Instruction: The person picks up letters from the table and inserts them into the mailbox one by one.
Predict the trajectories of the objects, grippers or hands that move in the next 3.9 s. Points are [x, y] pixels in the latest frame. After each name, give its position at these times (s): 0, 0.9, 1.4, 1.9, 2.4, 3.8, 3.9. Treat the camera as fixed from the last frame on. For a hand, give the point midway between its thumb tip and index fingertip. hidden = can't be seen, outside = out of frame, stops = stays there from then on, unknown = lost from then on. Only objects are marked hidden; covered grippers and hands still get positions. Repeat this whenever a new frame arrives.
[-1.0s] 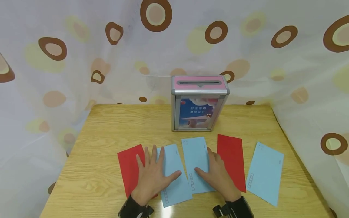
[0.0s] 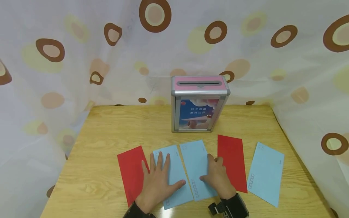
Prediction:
light blue envelope: [198, 170] [198, 172] [200, 172] [202, 163] [198, 153] [205, 124] [205, 120]
left hand: [180, 165] [183, 169] [183, 169] [186, 173] [193, 171] [191, 129] [191, 123]
right hand: [207, 164] [208, 166] [210, 168] [213, 161] [209, 154] [228, 117] [232, 113]

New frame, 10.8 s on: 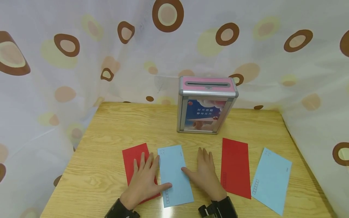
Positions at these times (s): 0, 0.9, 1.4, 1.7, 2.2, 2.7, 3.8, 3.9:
light blue envelope: [175, 175] [180, 184] [182, 186] [183, 185] [185, 173] [188, 167] [200, 135] [201, 129]
left hand: [170, 167] [179, 184] [181, 186] [180, 184] [175, 168] [183, 173] [188, 136] [189, 131]
right hand: [195, 156] [190, 157] [193, 158] [197, 154] [201, 147] [206, 145] [223, 131] [226, 127]

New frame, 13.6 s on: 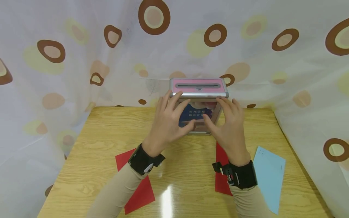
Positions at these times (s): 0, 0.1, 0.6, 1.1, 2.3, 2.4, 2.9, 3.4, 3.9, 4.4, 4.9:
red envelope: [135, 180] [135, 180] [135, 180] [135, 180] [151, 179] [155, 179] [165, 178] [171, 180] [174, 182] [179, 186] [185, 190]
left hand: [194, 111] [192, 115] [182, 136] [165, 144] [155, 156] [159, 155] [166, 155] [171, 156] [171, 152] [179, 154] [184, 155]
right hand: [213, 108] [213, 114] [209, 136] [198, 149] [195, 158] [195, 160] [191, 173] [188, 179] [188, 179] [190, 174] [193, 163]

